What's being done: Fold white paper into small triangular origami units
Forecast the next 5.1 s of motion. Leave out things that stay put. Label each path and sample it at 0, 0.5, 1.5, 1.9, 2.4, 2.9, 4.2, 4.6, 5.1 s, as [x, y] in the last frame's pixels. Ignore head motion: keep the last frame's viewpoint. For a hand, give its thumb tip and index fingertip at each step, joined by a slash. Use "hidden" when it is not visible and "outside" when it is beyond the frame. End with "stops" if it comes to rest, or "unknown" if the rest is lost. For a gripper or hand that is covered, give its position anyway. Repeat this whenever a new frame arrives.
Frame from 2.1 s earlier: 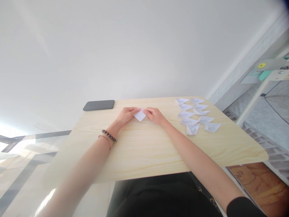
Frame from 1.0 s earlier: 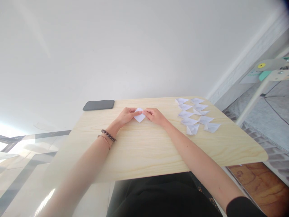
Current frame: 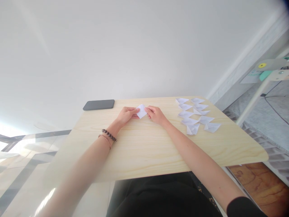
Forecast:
left hand: [140, 109]/[142, 112] [141, 113]/[142, 113] [140, 109]/[141, 110] [141, 112]/[139, 109] [141, 111]/[140, 110] [140, 109]/[140, 110] [140, 114]/[139, 116] stops
right hand: [146, 109]/[149, 116] [143, 112]/[145, 118] [144, 110]/[145, 114] [144, 111]/[146, 111] [145, 111]/[147, 113] [145, 110]/[145, 108] [147, 112]/[146, 114] stops

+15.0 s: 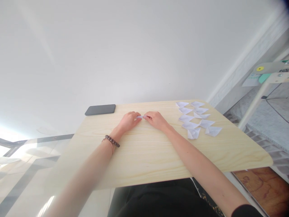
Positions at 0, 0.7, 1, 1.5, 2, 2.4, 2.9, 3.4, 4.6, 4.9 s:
left hand: [141, 119]/[141, 118] [141, 116]/[141, 117] [138, 111]/[139, 113] [142, 116]/[144, 115] [142, 116]/[144, 115] [144, 117]/[145, 114] [141, 117]/[137, 122] [141, 117]/[144, 115] [142, 115]/[143, 116] [141, 115]/[141, 118]
right hand: [145, 117]/[144, 120] [148, 114]/[146, 118] [144, 117]/[145, 119] [144, 120]/[146, 122] [144, 119]/[147, 124] [145, 116]/[146, 118] [145, 116]/[146, 118] [144, 116]/[139, 114] [144, 117]/[144, 120] [142, 119]/[143, 121]

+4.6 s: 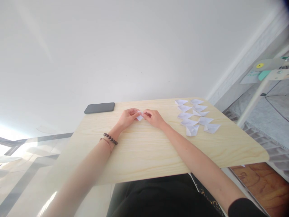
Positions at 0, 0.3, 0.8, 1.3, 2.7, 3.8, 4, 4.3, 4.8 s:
left hand: [141, 113]/[142, 113] [140, 112]/[140, 116] [141, 116]/[142, 115] [143, 117]/[144, 121] [143, 115]/[143, 117] [141, 111]/[142, 112] [141, 110]/[142, 114] [139, 110]/[141, 112] [140, 112]/[141, 112]

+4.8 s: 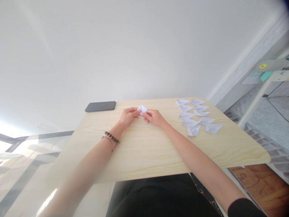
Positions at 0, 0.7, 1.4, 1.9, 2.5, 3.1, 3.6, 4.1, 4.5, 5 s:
right hand: [143, 114]/[145, 119] [143, 114]/[144, 118] [145, 112]/[144, 113] [146, 113]/[144, 114] [145, 112]/[143, 113] [146, 111]/[144, 111] [145, 112]/[143, 113] [148, 111]/[145, 111] [145, 113]/[144, 114] [145, 113]/[143, 114]

